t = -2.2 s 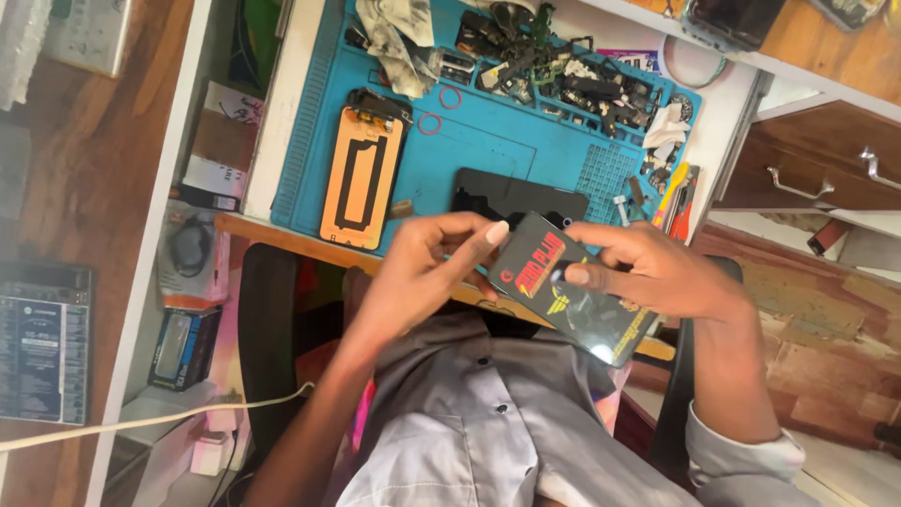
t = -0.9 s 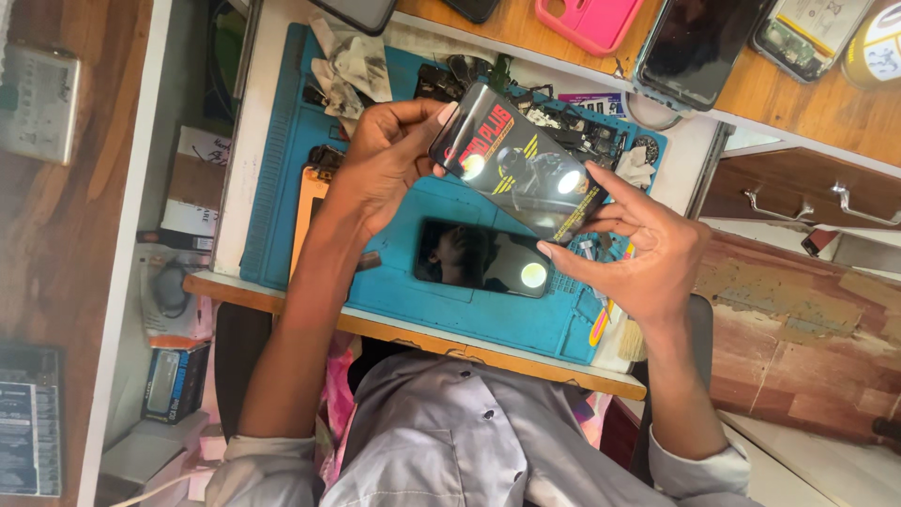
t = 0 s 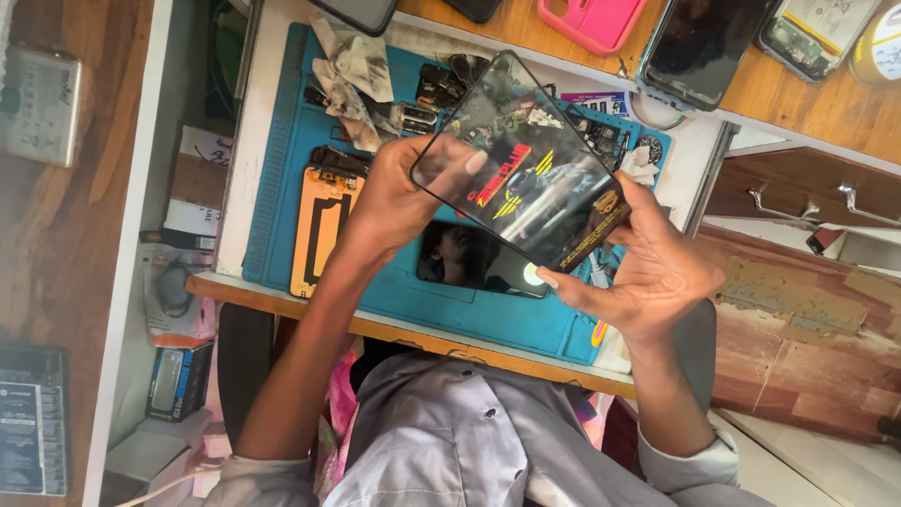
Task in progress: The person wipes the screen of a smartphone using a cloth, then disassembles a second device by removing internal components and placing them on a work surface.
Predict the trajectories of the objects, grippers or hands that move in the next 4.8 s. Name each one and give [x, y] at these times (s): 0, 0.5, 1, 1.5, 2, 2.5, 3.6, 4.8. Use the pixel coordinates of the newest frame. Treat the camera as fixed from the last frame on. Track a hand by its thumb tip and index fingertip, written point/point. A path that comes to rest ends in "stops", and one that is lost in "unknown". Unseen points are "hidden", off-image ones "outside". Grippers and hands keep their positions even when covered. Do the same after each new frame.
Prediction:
black printed ESD Plus backing sheet: [535, 194] [545, 189] [550, 182] [535, 173] [503, 123] [509, 118] stops
clear glass screen protector: [518, 166] [581, 179] [713, 157] [727, 191] [625, 181] [505, 250] [489, 258] [489, 258]
left hand: [479, 162]/[480, 172] [463, 138]/[468, 143] [470, 154]/[471, 162] [439, 137]/[443, 142] [433, 100]/[433, 87] [438, 306]/[454, 191] [435, 291]/[451, 225] [424, 292]/[429, 216]
right hand: [551, 267]/[621, 171] [566, 289]/[649, 180] [661, 268]/[659, 165] [670, 260]/[716, 159] [624, 257]/[687, 178] [545, 299]/[560, 231] [537, 302]/[555, 239] [537, 301]/[557, 240]

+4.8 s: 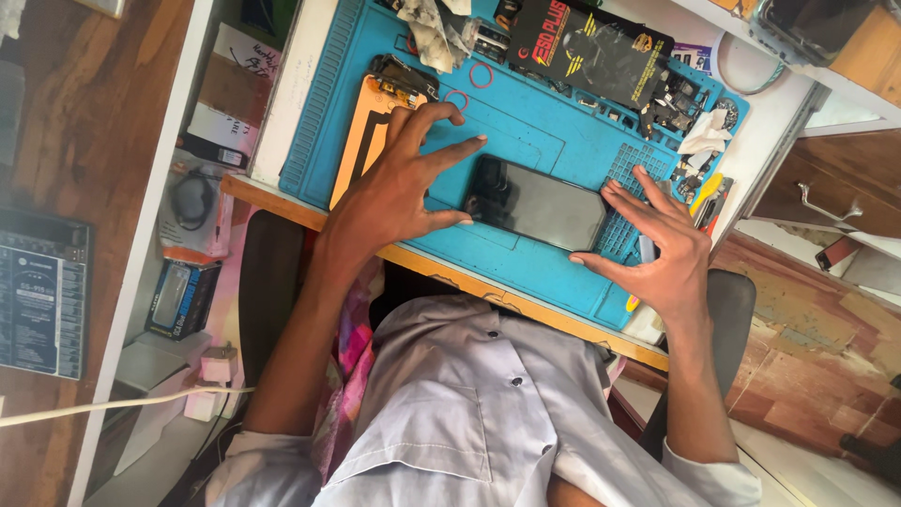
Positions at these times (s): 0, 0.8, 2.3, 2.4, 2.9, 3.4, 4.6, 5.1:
left hand: [463, 229]/[484, 145] [463, 225]/[488, 162] [462, 228]/[489, 164] [462, 228]/[489, 164] [463, 229]/[489, 163] [467, 230]/[489, 156] [470, 177]/[476, 140] [478, 173]/[487, 157]

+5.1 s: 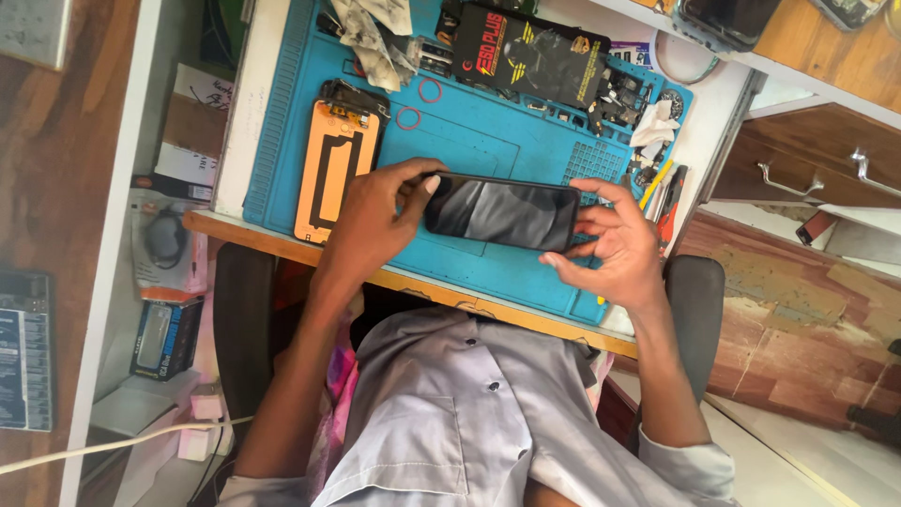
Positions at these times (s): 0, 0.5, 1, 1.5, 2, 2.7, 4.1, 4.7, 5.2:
black smartphone: [501, 213] [553, 229] [542, 232] [542, 229] [536, 230] [532, 227] [530, 228] [533, 228] [526, 221]
left hand: [436, 184]/[444, 167] [496, 237]/[512, 210] [496, 220]/[499, 220] [501, 224]/[499, 217] [512, 241]/[500, 216] [531, 250]/[499, 212] [496, 245]/[501, 201] [493, 231]/[506, 208] [477, 229]/[500, 181]
right hand: [550, 260]/[575, 182] [711, 230]/[616, 140] [691, 245]/[600, 151] [713, 224]/[589, 144] [702, 229]/[575, 148] [702, 227]/[570, 148] [724, 216]/[577, 141] [720, 207]/[594, 135] [647, 179]/[584, 158]

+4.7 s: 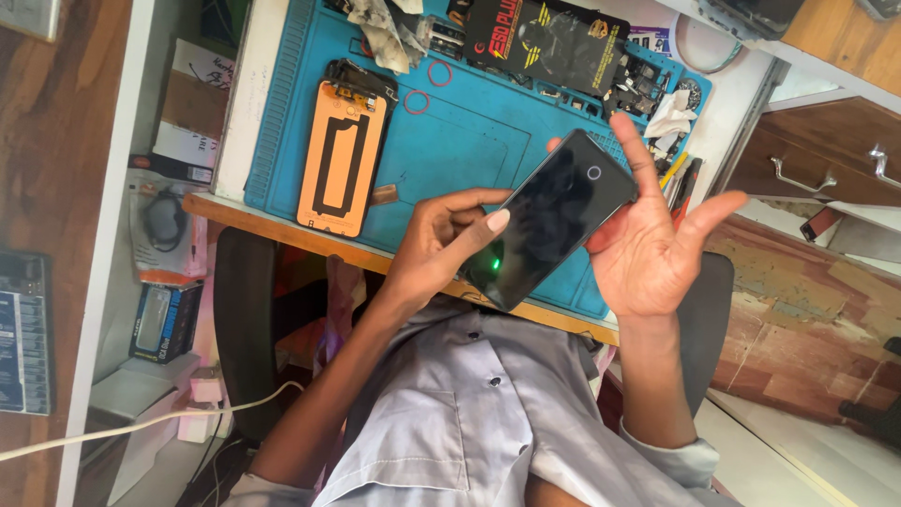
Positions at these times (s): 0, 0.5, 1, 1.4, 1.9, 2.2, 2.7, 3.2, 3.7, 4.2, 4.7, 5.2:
black smartphone: [545, 220] [538, 212] [502, 198] [453, 198] [483, 220] [501, 215] [515, 238] [503, 242] [487, 230] [477, 218] [509, 248] [500, 242]
small white cloth: [670, 117] [670, 117] [670, 117] [669, 113] [661, 191] [519, 224] [498, 212] [478, 179] [495, 231] [497, 230] [515, 152] [495, 191]
left hand: [503, 220]/[517, 198] [490, 217]/[513, 170] [466, 260]/[449, 118] [371, 164]/[467, 132] [389, 146]/[523, 141] [423, 145]/[518, 133] [454, 140]/[537, 128] [438, 141]/[534, 130] [421, 126]/[518, 108] [407, 109]/[501, 97] [460, 151]/[547, 138] [442, 133]/[535, 116]
right hand: [741, 204]/[612, 126] [665, 173]/[599, 150] [614, 202]/[577, 177] [669, 148]/[671, 104] [678, 179]/[668, 172] [535, 208]/[528, 190] [532, 238]/[506, 207] [515, 231]/[487, 201] [537, 267]/[500, 241] [539, 259]/[503, 234] [544, 155]/[518, 143] [524, 222]/[497, 193]

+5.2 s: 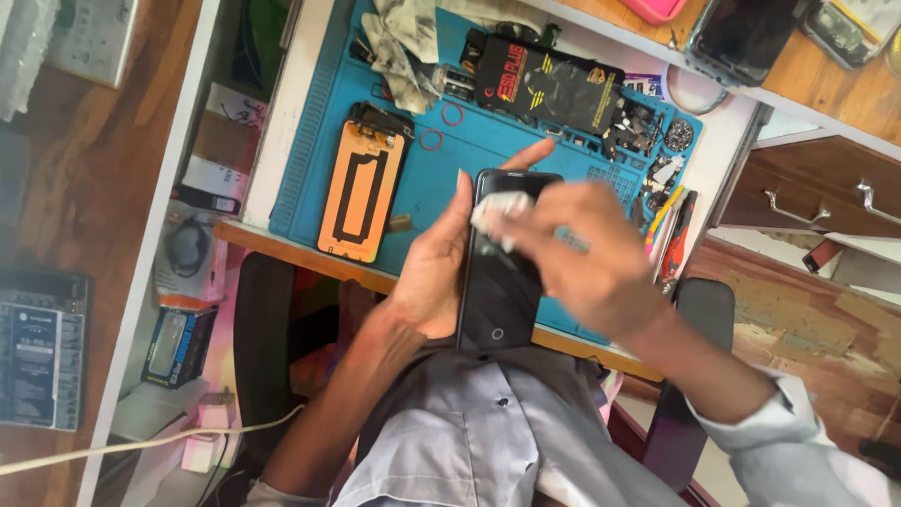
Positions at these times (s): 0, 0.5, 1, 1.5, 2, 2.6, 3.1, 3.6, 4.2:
black smartphone: [504, 263] [493, 224] [485, 210] [495, 237] [505, 261] [455, 183] [562, 186] [604, 161] [518, 172]
small white cloth: [498, 217] [512, 247] [525, 273] [526, 163] [488, 187] [557, 186] stops
dark grey phone case with white label: hidden hidden hidden hidden outside outside outside [443, 13] [500, 165]
left hand: [450, 166]/[534, 150] [417, 142]/[500, 122] [404, 135]/[474, 107] [424, 144]/[513, 119] [435, 171]/[511, 149] [360, 136]/[410, 81] outside [356, 35]/[355, 36] [459, 163]/[442, 101]
right hand: [526, 246]/[501, 219] [533, 264]/[509, 251] [534, 293]/[514, 272] [540, 173]/[525, 153] [509, 217]/[490, 191] [546, 269]/[537, 143] [535, 265]/[565, 175] [597, 218]/[669, 105] [488, 262]/[565, 125]

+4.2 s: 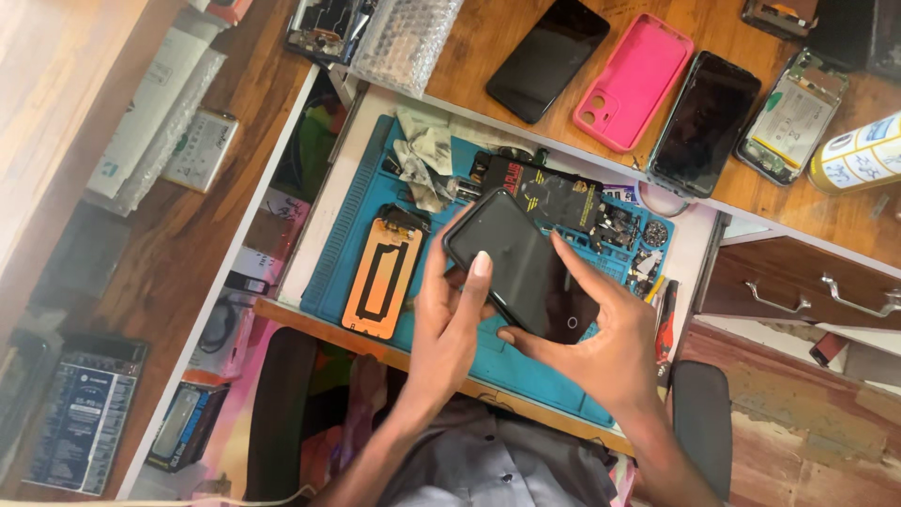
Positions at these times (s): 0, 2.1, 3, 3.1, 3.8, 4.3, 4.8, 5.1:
disassembled phone frame: [328, 24] [328, 24] [328, 24] [328, 24] outside [604, 253] [575, 292] [573, 295]
left hand: [479, 261]/[466, 217] [497, 332]/[501, 320] [358, 63]/[326, 42] [365, 40]/[315, 3] [366, 10]/outside [597, 309]/[556, 209] [358, 44]/outside [367, 43]/outside
right hand: [502, 338]/[558, 234] [609, 169]/[570, 70] [552, 350]/[552, 327] [553, 350]/[553, 326] [571, 323]/[572, 304] [622, 256]/[600, 234] [594, 275]/[574, 255] [593, 273]/[568, 260]

